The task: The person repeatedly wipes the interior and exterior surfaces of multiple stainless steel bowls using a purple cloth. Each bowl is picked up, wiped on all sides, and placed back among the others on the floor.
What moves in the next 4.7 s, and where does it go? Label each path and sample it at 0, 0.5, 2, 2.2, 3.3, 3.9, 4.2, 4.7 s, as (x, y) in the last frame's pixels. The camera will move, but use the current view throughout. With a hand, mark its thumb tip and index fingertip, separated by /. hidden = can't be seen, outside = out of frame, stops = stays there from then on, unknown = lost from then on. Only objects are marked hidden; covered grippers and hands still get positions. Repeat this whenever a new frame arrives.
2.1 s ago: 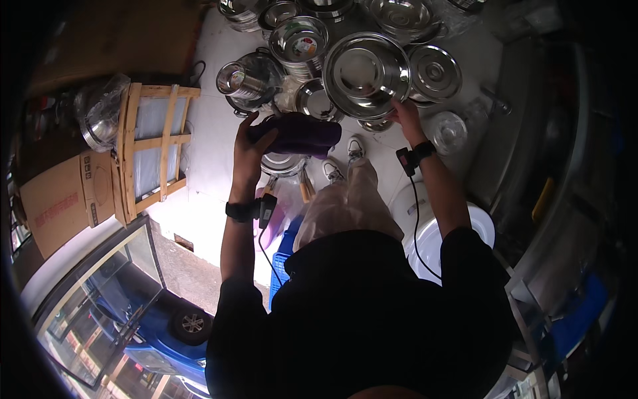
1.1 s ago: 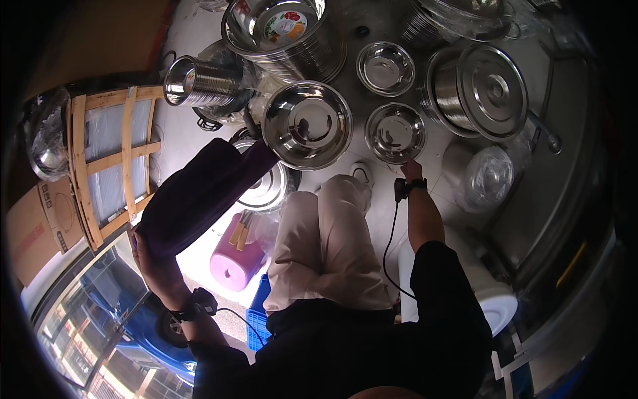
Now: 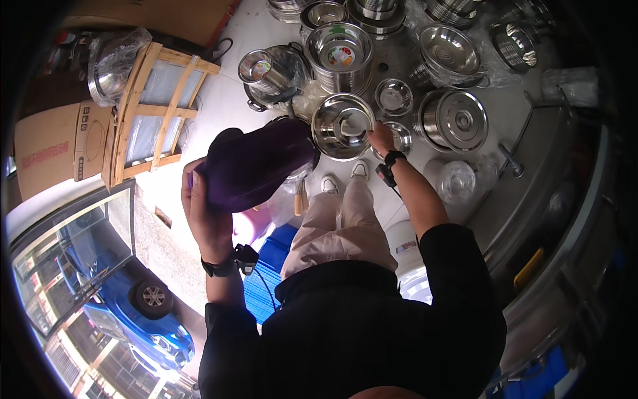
purple cloth: (254, 165) (310, 143) (492, 143) (437, 153) (372, 157) (376, 154) (376, 162) (378, 152)
stainless steel bowl: (344, 127) (319, 152) (284, 124) (290, 117) (351, 133) (355, 148) (361, 140) (348, 112)
left hand: (192, 174)/(207, 157) (255, 152)/(245, 120) (270, 160)/(243, 137) (274, 156)/(246, 130) (312, 188)/(283, 131) (317, 186)/(289, 138) (323, 180)/(298, 131) (302, 156)/(274, 105)
right hand: (367, 130)/(375, 128) (363, 151)/(368, 146) (577, 164)/(574, 115) (514, 152)/(490, 90) (340, 177)/(332, 160) (367, 185)/(348, 157) (356, 187)/(337, 164) (375, 161)/(354, 149)

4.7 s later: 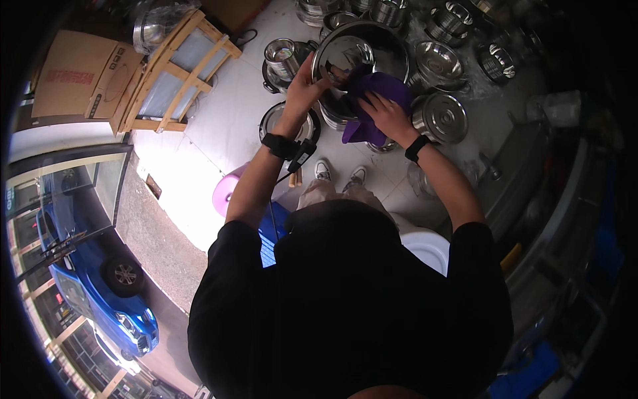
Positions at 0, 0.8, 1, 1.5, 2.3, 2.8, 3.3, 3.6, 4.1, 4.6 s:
purple cloth: (377, 102) (355, 100) (357, 98) (360, 87) (355, 98) (355, 95) (360, 102) (363, 104) (367, 97) (377, 95)
stainless steel bowl: (361, 66) (356, 50) (363, 56) (358, 52) (353, 58) (347, 60) (351, 58) (352, 66) (348, 63) (368, 80)
left hand: (328, 84)/(314, 53) (334, 78)/(309, 39) (327, 81)/(317, 34) (333, 82)/(314, 44) (321, 84)/(307, 44) (328, 93)/(307, 58) (335, 86)/(309, 63) (321, 87)/(309, 54) (321, 83)/(326, 77) (333, 103)/(325, 60)
right hand: (374, 110)/(360, 97) (351, 99)/(340, 83) (356, 100)/(342, 85) (350, 103)/(339, 83) (353, 105)/(338, 92) (349, 111)/(338, 95) (353, 112)/(344, 93) (369, 106)/(353, 94) (355, 110)/(347, 98) (368, 92)/(372, 71)

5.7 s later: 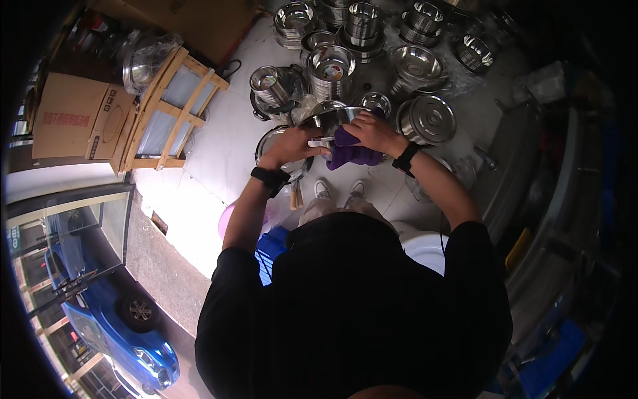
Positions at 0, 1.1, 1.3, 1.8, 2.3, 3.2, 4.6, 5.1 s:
purple cloth: (352, 149) (375, 123) (375, 113) (353, 81) (356, 91) (377, 124) (322, 156) (298, 151)
stainless steel bowl: (334, 126) (349, 100) (333, 82) (324, 74) (324, 87) (334, 85) (335, 104) (369, 114)
left hand: (327, 152)/(323, 137) (310, 103)/(317, 113) (281, 94)/(302, 83) (286, 87)/(313, 78) (285, 93)/(307, 86) (274, 91)/(291, 79) (318, 148)/(322, 139) (310, 134)/(307, 133)
right hand: (350, 141)/(344, 127) (391, 81)/(376, 79) (391, 77)/(384, 73) (320, 117)/(317, 93) (336, 96)/(340, 68) (394, 82)/(378, 81) (381, 108)/(370, 107) (407, 114)/(399, 113)

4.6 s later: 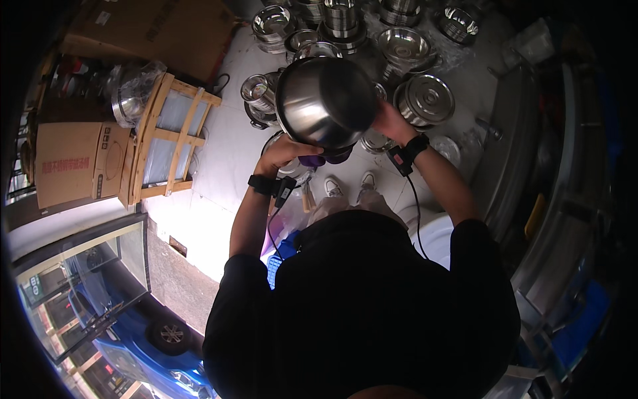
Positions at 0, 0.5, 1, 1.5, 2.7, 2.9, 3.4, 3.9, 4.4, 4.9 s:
purple cloth: (324, 158) (299, 156) (310, 120) (302, 122) (295, 131) (294, 134) (279, 97) (309, 110) (308, 130) (330, 135)
stainless steel bowl: (327, 103) (364, 106) (398, 148) (392, 140) (379, 140) stops
stainless steel bowl: (329, 120) (329, 120) (329, 120) (329, 120) (329, 120) (330, 120) (326, 118) (310, 114) (311, 129) (332, 135)
left hand: (318, 151)/(320, 141) (308, 137)/(305, 137) (288, 115)/(290, 112) (272, 112)/(275, 108) (269, 137)/(271, 131) (270, 140)/(271, 134) (240, 101)/(243, 86) (280, 120)/(273, 108) (286, 141)/(292, 136) (303, 134)/(303, 133)
right hand: (375, 98)/(363, 99) (401, 99)/(394, 99) (397, 140)/(399, 143) (387, 149)/(387, 147) (349, 128)/(357, 123) (350, 125)/(356, 121) (345, 119)/(350, 111) (346, 117)/(351, 110) (337, 120)/(340, 104) (337, 114)/(340, 112)

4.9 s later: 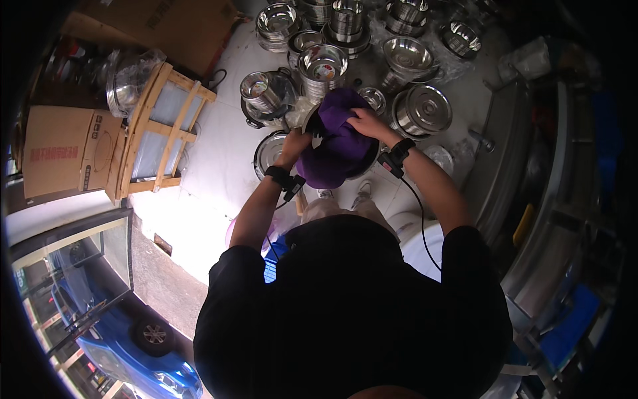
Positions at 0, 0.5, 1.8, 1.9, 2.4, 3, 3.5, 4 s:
purple cloth: (337, 140) (410, 108) (383, 116) (396, 107) (396, 107) (394, 107) (402, 98) (407, 94)
stainless steel bowl: (339, 140) (299, 115) (388, 90) (391, 90) (394, 93) (391, 93) (374, 102) (375, 92)
left hand: (309, 136)/(308, 136) (277, 130)/(279, 127) (346, 116)/(332, 82) (349, 116)/(336, 80) (357, 117)/(337, 85) (355, 116)/(334, 84) (340, 130)/(323, 92) (342, 127)/(331, 89)
right hand: (347, 119)/(348, 117) (483, 79)/(469, 68) (370, 122)/(370, 112) (379, 111)/(382, 99) (378, 117)/(379, 107) (376, 115)/(375, 102) (387, 112)/(382, 96) (397, 102)/(397, 86)

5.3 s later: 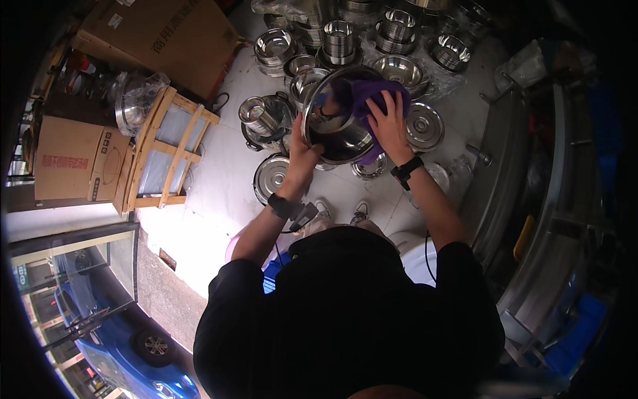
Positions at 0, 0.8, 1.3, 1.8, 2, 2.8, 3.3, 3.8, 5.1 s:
purple cloth: (379, 105) (367, 126) (367, 133) (369, 138) (372, 134) (378, 135) (364, 119) (357, 145) (341, 156)
stainless steel bowl: (344, 115) (346, 97) (347, 108) (343, 110) (347, 121) (336, 120) (356, 128) (362, 132) (346, 116)
left hand: (321, 151)/(305, 112) (331, 133)/(301, 109) (327, 140)/(307, 108) (331, 142)/(309, 117) (319, 145)/(305, 108) (316, 150)/(299, 118) (330, 154)/(315, 113) (331, 154)/(322, 114) (329, 139)/(317, 118)
right hand: (371, 115)/(369, 101) (368, 127)/(369, 111) (369, 128)/(369, 116) (366, 133)/(367, 122) (373, 128)/(372, 117) (376, 122)/(376, 108) (357, 143)/(357, 127) (344, 142)/(342, 126) (350, 164)/(344, 152)

